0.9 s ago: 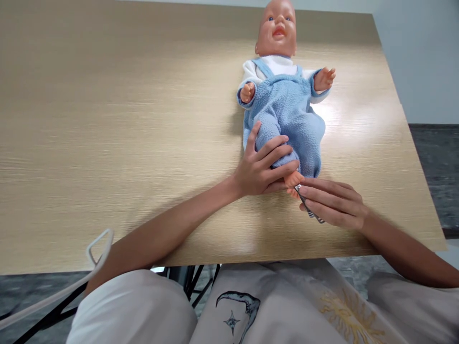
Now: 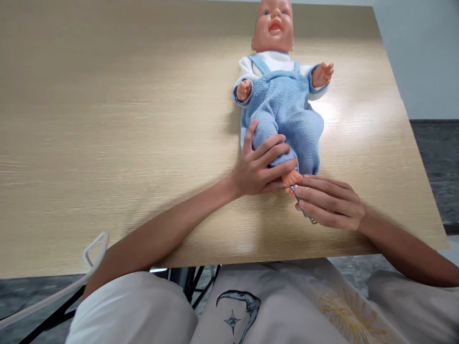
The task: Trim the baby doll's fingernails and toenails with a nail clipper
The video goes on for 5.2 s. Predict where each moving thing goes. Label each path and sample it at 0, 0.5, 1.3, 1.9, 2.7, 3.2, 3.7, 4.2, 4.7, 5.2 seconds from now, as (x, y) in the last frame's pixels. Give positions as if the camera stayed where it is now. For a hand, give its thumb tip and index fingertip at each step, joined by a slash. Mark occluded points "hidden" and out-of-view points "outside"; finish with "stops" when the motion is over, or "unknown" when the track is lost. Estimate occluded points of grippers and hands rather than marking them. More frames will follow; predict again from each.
metal nail clipper: (303, 204) (298, 207) (296, 208) (329, 200) (310, 210) (309, 211) (314, 208) stops
left hand: (292, 184)/(294, 165) (292, 183)/(294, 165) (291, 183)/(295, 165) (294, 193)/(288, 184) (297, 191)/(282, 182) stops
right hand: (298, 208)/(301, 203) (294, 208)/(296, 205) (291, 207)/(292, 205) (313, 211)/(331, 194) (300, 216)/(315, 198) (296, 215)/(312, 205) (300, 216)/(316, 200) (298, 216)/(319, 198) (300, 212)/(314, 198) (300, 211)/(311, 201)

